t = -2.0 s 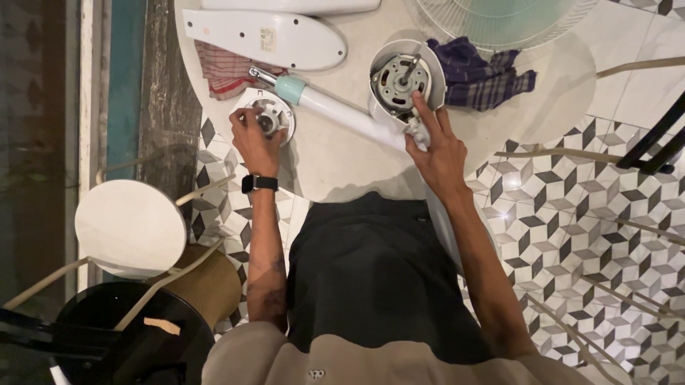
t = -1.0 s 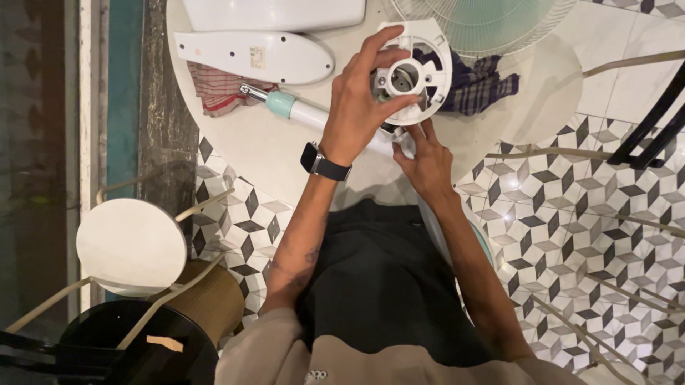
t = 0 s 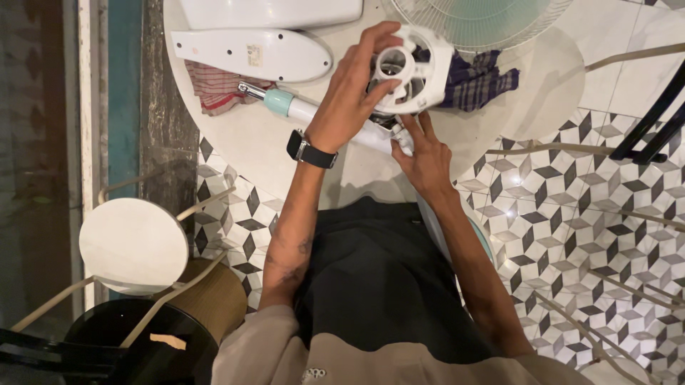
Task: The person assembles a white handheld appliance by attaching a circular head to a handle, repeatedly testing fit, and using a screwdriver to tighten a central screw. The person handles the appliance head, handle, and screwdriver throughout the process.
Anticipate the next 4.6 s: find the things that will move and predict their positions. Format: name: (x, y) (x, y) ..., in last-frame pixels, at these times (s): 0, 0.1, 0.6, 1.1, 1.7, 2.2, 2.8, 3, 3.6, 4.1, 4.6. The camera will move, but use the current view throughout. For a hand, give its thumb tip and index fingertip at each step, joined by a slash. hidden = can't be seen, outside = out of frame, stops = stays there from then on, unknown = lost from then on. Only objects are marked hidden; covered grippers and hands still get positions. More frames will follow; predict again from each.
white round slotted motor cover: (407, 71) (400, 80) (395, 84) (393, 83) (392, 82) (390, 83) stops
left hand: (397, 86)/(392, 26) (395, 93)/(397, 36) (396, 91)/(382, 35) (396, 91)/(383, 36) (396, 93)/(381, 30) (391, 96)/(380, 40) (388, 95)/(385, 55) (390, 104)/(360, 41) (386, 95)/(364, 41) (384, 97)/(368, 44) (374, 94)/(364, 52)
right hand: (393, 143)/(403, 107) (393, 145)/(402, 115) (394, 142)/(405, 110) (393, 141)/(403, 106) (391, 140)/(399, 109) (391, 141)/(400, 110) (392, 141)/(401, 109) (393, 141)/(402, 108) (393, 141)/(402, 110) (390, 145)/(425, 110) (390, 143)/(415, 93)

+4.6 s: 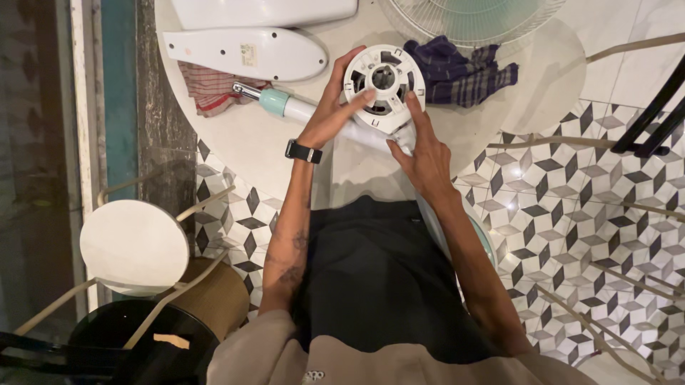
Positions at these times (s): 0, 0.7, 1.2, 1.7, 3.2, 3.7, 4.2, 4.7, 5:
white round slotted motor cover: (384, 86) (386, 89) (385, 89) (382, 95) (374, 111) (372, 114) (367, 120) stops
white fan motor housing with control column: (392, 107) (392, 109) (392, 111) (390, 112) (389, 94) (386, 95) stops
left hand: (373, 96)/(362, 53) (360, 58)/(376, 54) (369, 54)/(377, 59) (365, 60)/(382, 58) (352, 87)/(362, 68) (360, 86)/(363, 76) (367, 102)/(366, 77) (362, 95)/(364, 77) (365, 96)/(364, 73)
right hand: (389, 144)/(413, 94) (389, 149)/(415, 98) (388, 148)/(417, 98) (393, 148)/(413, 100) (398, 113)/(405, 76) (398, 118)/(405, 85) (391, 126)/(400, 91) stops

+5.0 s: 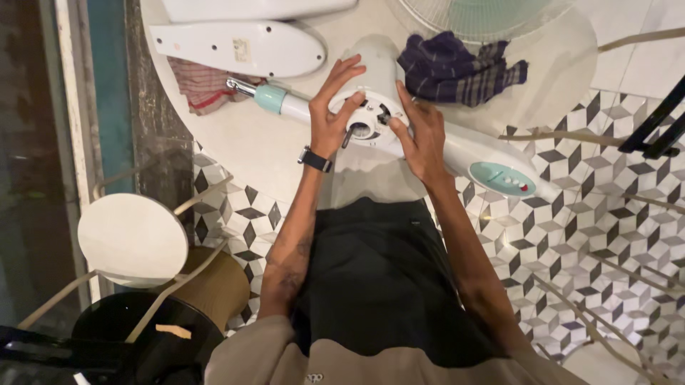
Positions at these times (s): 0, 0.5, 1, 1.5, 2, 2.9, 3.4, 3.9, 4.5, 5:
white round slotted motor cover: (365, 118) (366, 116) (366, 116) (364, 117) (362, 116) (362, 117) (366, 110) (370, 104) (375, 96) (407, 69)
white fan motor housing with control column: (381, 91) (381, 89) (377, 89) (372, 90) (371, 88) (370, 88) (374, 86) (375, 87) (382, 92) (408, 86)
left hand: (363, 95)/(363, 70) (361, 87)/(364, 66) (363, 90)/(370, 76) (367, 94)/(367, 70) (366, 95)/(364, 70) (361, 103)/(356, 81) (364, 94)/(361, 70) (370, 84)/(367, 59) (379, 67)/(373, 50) (414, 31)/(404, 21)
right hand: (391, 121)/(400, 88) (392, 116)/(402, 84) (381, 110)/(388, 73) (379, 97)/(383, 72) (375, 99)/(372, 75) (375, 101)/(373, 79) (383, 85)/(380, 74) (390, 76)/(387, 66) (398, 64)/(392, 62) (412, 111)/(443, 39)

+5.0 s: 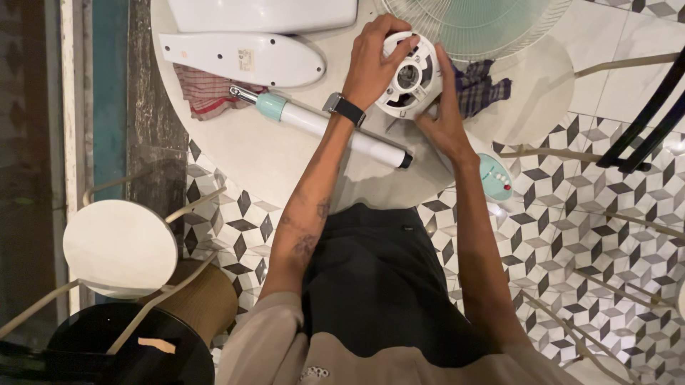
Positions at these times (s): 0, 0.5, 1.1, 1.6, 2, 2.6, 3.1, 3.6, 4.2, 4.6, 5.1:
white round slotted motor cover: (408, 75) (409, 71) (424, 65) (387, 112) (375, 141) (367, 153) (369, 144) (363, 147) (363, 144) (359, 153) (357, 149)
white fan motor housing with control column: (408, 91) (408, 92) (403, 98) (374, 158) (367, 187) (363, 197) (368, 189) (365, 194) stops
left hand: (414, 40)/(405, 31) (413, 33)/(405, 23) (418, 93)/(412, 11) (383, 141)/(359, 98) (370, 166)/(349, 131) (362, 176)/(344, 140) (365, 166)/(341, 133) (367, 176)/(338, 133) (370, 174)/(334, 128) (369, 183)/(335, 146) (364, 169)/(335, 147)
right hand: (411, 114)/(440, 48) (414, 109)/(428, 63) (422, 132)/(437, 68) (407, 174)/(401, 112) (402, 163)/(390, 140) (401, 156)/(383, 155) (386, 188)/(385, 136) (392, 152)/(379, 143) (393, 153)/(377, 132) (391, 163)/(373, 141) (380, 189)/(370, 140)

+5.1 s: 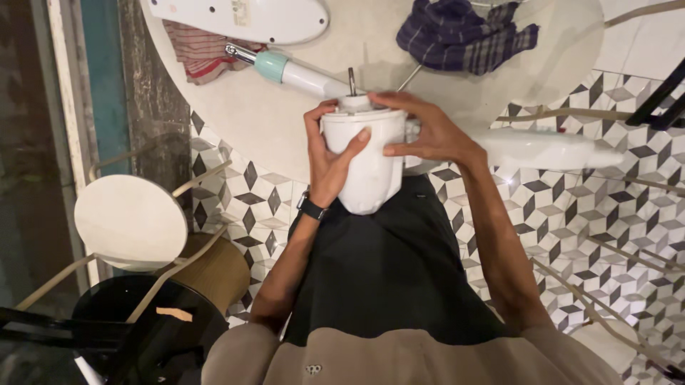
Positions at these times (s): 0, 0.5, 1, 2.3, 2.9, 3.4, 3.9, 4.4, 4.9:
white round slotted motor cover: (359, 110) (376, 116) (381, 123) (377, 140) (371, 139) (380, 98) (379, 112) (375, 128) (371, 144)
white fan motor housing with control column: (367, 159) (386, 170) (390, 176) (385, 193) (381, 193) (383, 142) (386, 124) (380, 117) (365, 113)
white pole with teal collar: (320, 84) (320, 84) (320, 84) (320, 84) (320, 84) (320, 84) (320, 84) (320, 84) (326, 53)
left hand: (367, 132)/(334, 109) (383, 141)/(349, 116) (385, 164)/(350, 117) (390, 172)/(372, 145) (381, 170)/(362, 139) (392, 137)/(337, 74) (344, 105)/(345, 80) (353, 130)/(342, 102) (361, 148)/(338, 100)
right hand: (385, 154)/(373, 99) (401, 148)/(391, 103) (405, 157)/(395, 115) (402, 165)/(397, 137) (397, 196)/(389, 133) (392, 168)/(403, 102) (392, 144)/(403, 120) (388, 136)/(413, 86) (378, 138)/(402, 108)

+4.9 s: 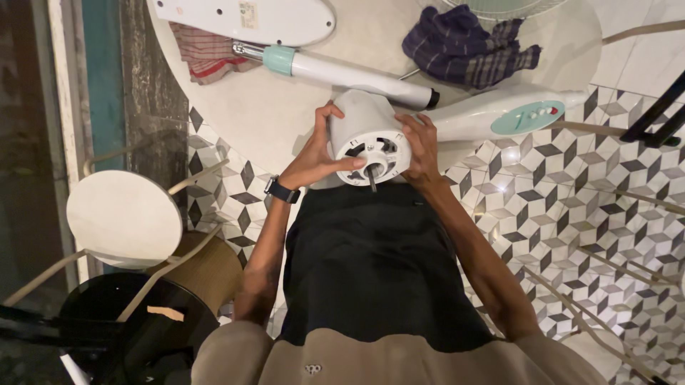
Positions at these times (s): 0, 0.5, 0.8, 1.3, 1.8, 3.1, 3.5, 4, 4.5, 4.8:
white round slotted motor cover: (372, 159) (370, 167) (372, 172) (373, 173) (375, 173) (380, 139) (391, 107) (396, 98) stops
white fan motor housing with control column: (368, 128) (366, 125) (370, 126) (368, 126) (370, 127) (379, 114) (395, 108) (399, 102) stops
white pole with teal collar: (337, 74) (340, 72) (348, 64) stops
left hand: (364, 164)/(342, 114) (359, 172)/(351, 101) (364, 182)/(358, 111) (365, 183)/(355, 115) (370, 188)/(369, 123) (380, 117)/(366, 80) (395, 73)/(377, 59) (401, 67)/(377, 57) (391, 139)/(381, 51) (388, 132)/(381, 53)
right hand: (379, 152)/(406, 126) (385, 170)/(393, 127) (387, 173)/(392, 132) (388, 179)/(394, 124) (392, 176)/(395, 126) (406, 127)/(405, 97) (423, 101)/(414, 89) (428, 94)/(420, 92) stops

